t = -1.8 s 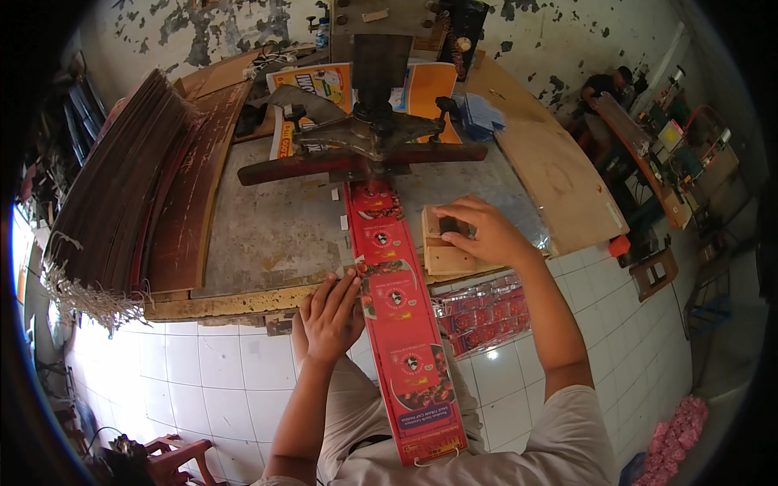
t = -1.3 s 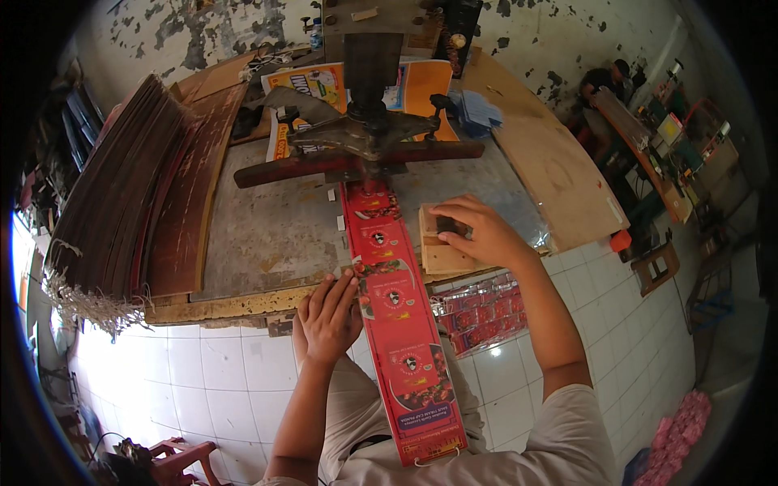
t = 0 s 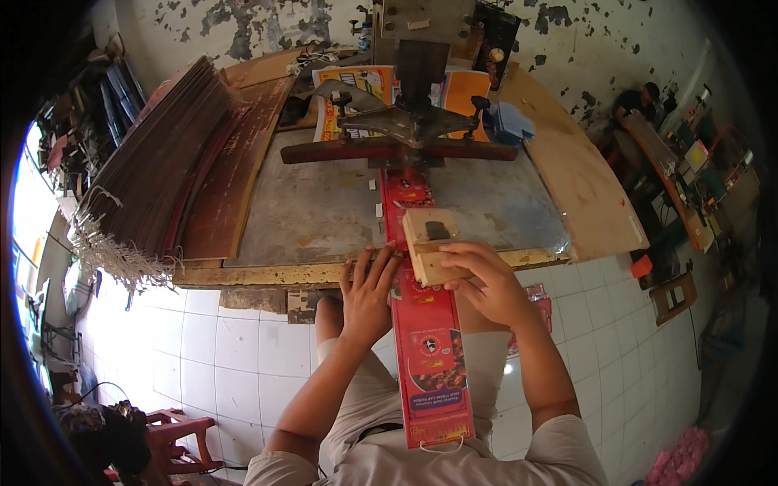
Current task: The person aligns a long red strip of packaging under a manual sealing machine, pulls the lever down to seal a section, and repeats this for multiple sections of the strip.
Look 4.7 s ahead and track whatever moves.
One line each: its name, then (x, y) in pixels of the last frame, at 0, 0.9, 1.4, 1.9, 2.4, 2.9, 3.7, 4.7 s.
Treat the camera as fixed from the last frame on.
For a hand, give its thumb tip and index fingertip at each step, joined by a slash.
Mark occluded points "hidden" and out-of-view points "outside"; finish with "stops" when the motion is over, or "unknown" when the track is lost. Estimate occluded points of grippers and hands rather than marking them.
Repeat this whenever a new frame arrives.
wooden block jig: (433, 245) (408, 199) (408, 197) (409, 198) (419, 223) (590, 219) stops
left hand: (393, 287)/(396, 255) (394, 288)/(396, 259) (395, 289)/(396, 260) (394, 290)/(396, 260) (395, 301)/(384, 265) (391, 305)/(381, 277) stops
right hand: (447, 287)/(446, 262) (411, 219)/(413, 200) (412, 219)/(414, 200) (413, 219)/(417, 198) (429, 262)/(434, 236) (586, 229)/(595, 222) (473, 282)/(482, 261) (465, 336)/(463, 307)

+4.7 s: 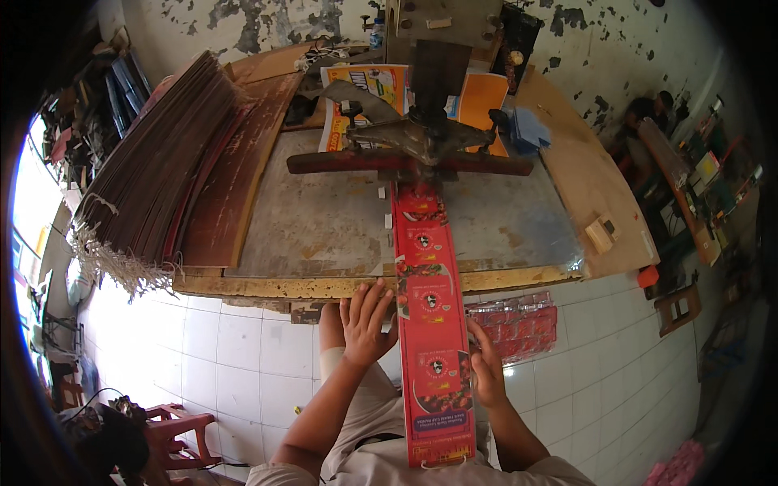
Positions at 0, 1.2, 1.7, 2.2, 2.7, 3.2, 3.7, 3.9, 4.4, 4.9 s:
long red packaging strip: (433, 323) (427, 279) stops
wooden block jig: (601, 234) (601, 234) (601, 234) (601, 234) (601, 234) (601, 234) (598, 230) (597, 228) (490, 240) (490, 239)
left hand: (393, 314)/(387, 291) (403, 304)/(402, 270) (400, 306)/(402, 271) (402, 308)/(402, 274) (403, 308)/(403, 274) (406, 307)/(403, 273) (394, 305)/(400, 276) stops
right hand: (471, 354)/(470, 322) (468, 282)/(475, 259) (454, 276)/(456, 252) (455, 278)/(456, 254) (455, 278)/(455, 254) (458, 279)/(459, 253) (596, 236)/(601, 221) (592, 236)/(597, 222) (501, 264)/(505, 243) (532, 241)/(536, 220)

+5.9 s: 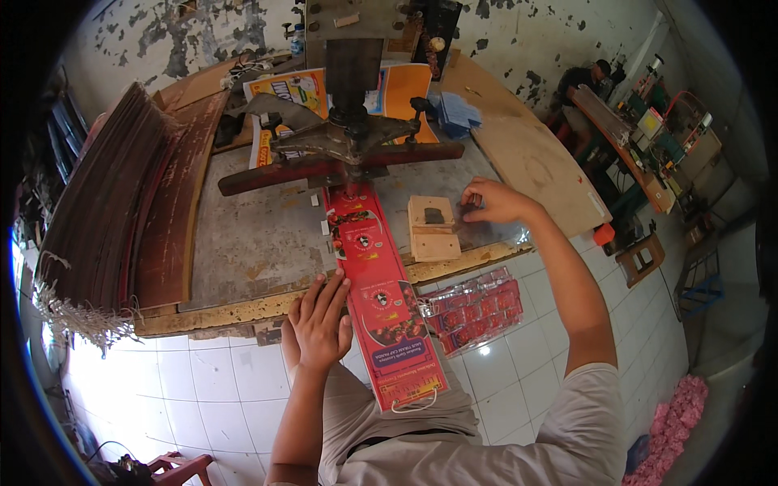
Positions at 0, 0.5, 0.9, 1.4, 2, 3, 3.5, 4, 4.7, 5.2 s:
small clear plastic piece: (468, 209) (471, 210) (481, 192) (449, 196) (495, 201) (403, 276) (432, 212) stops
left hand: (346, 311)/(345, 280) (346, 311)/(345, 280) (346, 312)/(344, 281) (346, 312)/(345, 282) (340, 309)/(338, 280) (380, 288)/(383, 285) (287, 284)/(293, 288) (296, 290)/(301, 291) stops
right hand: (468, 224)/(468, 207) (465, 214)/(470, 205) (469, 183)/(476, 178) (443, 200)/(440, 180) (494, 187)/(491, 183) (433, 248)/(426, 249) (443, 207)/(433, 204) (450, 208)/(433, 202) (437, 214)/(421, 184) (441, 215)/(427, 188)

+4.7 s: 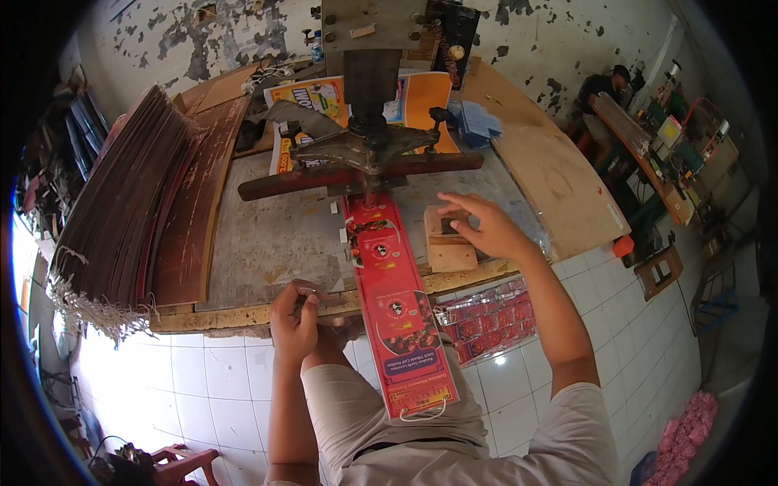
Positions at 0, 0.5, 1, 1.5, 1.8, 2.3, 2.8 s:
wooden block jig: (450, 239) (450, 239) (450, 239) (450, 239) (451, 243) (392, 282) (372, 220)
left hand: (310, 295)/(315, 299) (310, 296)/(315, 300) (396, 330)/(398, 318) (352, 322)/(366, 289) (362, 317)/(369, 284) (370, 311)/(367, 282) (374, 312)/(368, 284)
right hand: (454, 224)/(438, 195) (458, 225)/(444, 198) (455, 296)/(449, 254) (472, 267)/(472, 233) (453, 283)/(448, 256) (412, 323)/(397, 292) (378, 242)/(369, 218)

